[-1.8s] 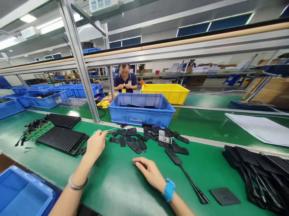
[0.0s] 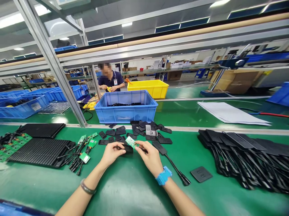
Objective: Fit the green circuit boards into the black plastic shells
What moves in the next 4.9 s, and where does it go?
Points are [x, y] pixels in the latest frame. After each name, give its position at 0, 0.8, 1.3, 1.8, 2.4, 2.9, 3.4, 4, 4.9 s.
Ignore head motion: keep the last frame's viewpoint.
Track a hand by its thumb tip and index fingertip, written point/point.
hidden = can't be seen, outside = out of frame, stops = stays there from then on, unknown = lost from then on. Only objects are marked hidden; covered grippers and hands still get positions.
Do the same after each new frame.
green circuit board with cables: [131, 142] [123, 150] [123, 153] [123, 150] [124, 148] [124, 151] [123, 153] [121, 153] [120, 148]
black plastic shell base: [126, 148] [120, 147] [120, 150] [121, 149] [121, 149] [122, 150] [122, 151] [120, 152] [120, 146]
left hand: [126, 151]/[124, 149] [123, 149]/[124, 142] [125, 148]/[124, 147] [124, 149]/[123, 141] [124, 150]/[123, 141] [124, 148]/[124, 145] [124, 149]/[123, 147] [122, 149]/[121, 147] [125, 153]/[123, 144]
right hand: [136, 146]/[134, 144] [130, 156]/[126, 150] [128, 158]/[126, 154] [129, 156]/[133, 165] [131, 154]/[137, 163] [129, 157]/[134, 166] [127, 160]/[133, 170] [126, 159]/[130, 168] [131, 151]/[129, 149]

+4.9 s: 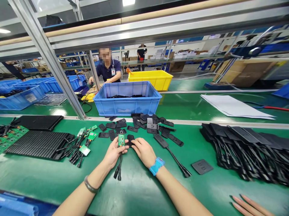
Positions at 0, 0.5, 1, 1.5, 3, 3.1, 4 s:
green circuit board with cables: [121, 141] [128, 144] hidden hidden hidden hidden hidden
black plastic shell base: [121, 140] [129, 141] [130, 141] [130, 141] hidden hidden hidden
black plastic shell cover: [131, 140] [132, 147] [131, 148] [132, 148] hidden hidden hidden
blue plastic bin: [127, 98] [127, 98] [127, 98] [127, 98] hidden [129, 90] [129, 92]
left hand: [127, 147]/[124, 137] [135, 158]/[133, 145] [137, 157]/[136, 144] [135, 155]/[136, 149] unknown
right hand: [133, 144]/[130, 142] [136, 141]/[136, 141] [134, 141]/[132, 146] [135, 140]/[133, 146] unknown

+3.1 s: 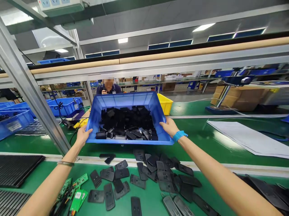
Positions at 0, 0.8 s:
right hand: [159, 122]/[160, 120] [159, 131]/[159, 129]

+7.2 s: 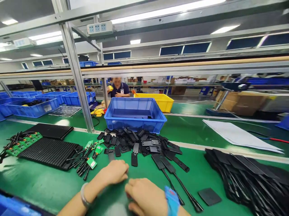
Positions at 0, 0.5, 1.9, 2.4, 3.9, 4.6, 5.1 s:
green circuit board with cables: hidden [89, 145] [131, 158] [128, 160] [126, 164] [126, 161] [126, 158]
black plastic shell base: [111, 156] [111, 156] hidden [125, 161] [125, 163] [126, 161] [126, 157]
left hand: [123, 177]/[126, 175] [93, 151]/[91, 153] unknown
right hand: [132, 197]/[129, 192] [127, 180]/[126, 183] [138, 163]/[136, 161] [136, 166]/[133, 164] [131, 170]/[135, 179] [135, 166]/[132, 161] [139, 159]/[136, 157]

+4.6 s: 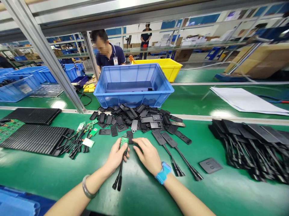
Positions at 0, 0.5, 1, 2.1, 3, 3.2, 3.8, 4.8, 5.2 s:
black plastic shell base: [124, 142] [123, 139] [128, 139] [134, 140] hidden hidden hidden hidden hidden
black plastic shell cover: [130, 136] [133, 135] [133, 148] [134, 145] [154, 142] stops
square black plastic plate: [210, 166] [210, 166] [210, 166] [210, 166] [208, 166] [171, 129] hidden hidden hidden
green circuit board with cables: hidden hidden hidden hidden hidden hidden [77, 133] [131, 136] [124, 140]
black plastic shell base: [114, 130] [114, 130] [114, 130] [114, 130] [114, 130] [114, 130] [114, 130] [125, 137] [121, 139]
left hand: [129, 144]/[128, 144] [126, 143]/[128, 137] [135, 154]/[133, 143] [140, 163]/[136, 141] [133, 158]/[137, 149] [133, 158]/[138, 154] [74, 137]/[77, 135] [126, 141]/[123, 129] [124, 143]/[124, 131]
right hand: [134, 146]/[130, 141] [139, 140]/[135, 137] [138, 144]/[138, 142] [133, 148]/[134, 134] [199, 159]/[208, 159] [177, 129]/[177, 125] [127, 151]/[124, 151] [143, 144]/[133, 138] [137, 149]/[126, 143]

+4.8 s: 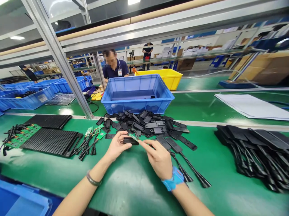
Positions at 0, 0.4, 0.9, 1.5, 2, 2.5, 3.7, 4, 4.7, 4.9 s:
green circuit board with cables: [135, 139] [129, 142] [129, 143] [129, 145] [127, 146] [127, 146] [128, 148] [131, 152] [133, 146] hidden
black plastic shell base: [130, 141] [126, 142] [127, 143] [129, 143] [126, 145] [127, 145] [129, 148] [132, 152] [133, 145] [134, 145]
black plastic shell cover: hidden [118, 134] [118, 134] [118, 134] [118, 134] [118, 134] [118, 134] [119, 133] [137, 149] [136, 149]
left hand: [131, 144]/[128, 133] [129, 145]/[129, 135] [131, 145]/[130, 137] [130, 144]/[130, 139] [128, 141]/[128, 140] [128, 142]/[126, 139] [132, 147]/[132, 149] [133, 150]/[135, 150] [141, 159]/[139, 149] [142, 162]/[141, 150]
right hand: [147, 146]/[138, 141] [141, 152]/[131, 145] [140, 150]/[133, 144] [138, 152]/[131, 148] [133, 153]/[135, 152] [132, 153]/[135, 158] [130, 139]/[129, 142] [119, 139]/[120, 137] [140, 144]/[141, 142] [139, 144]/[140, 143]

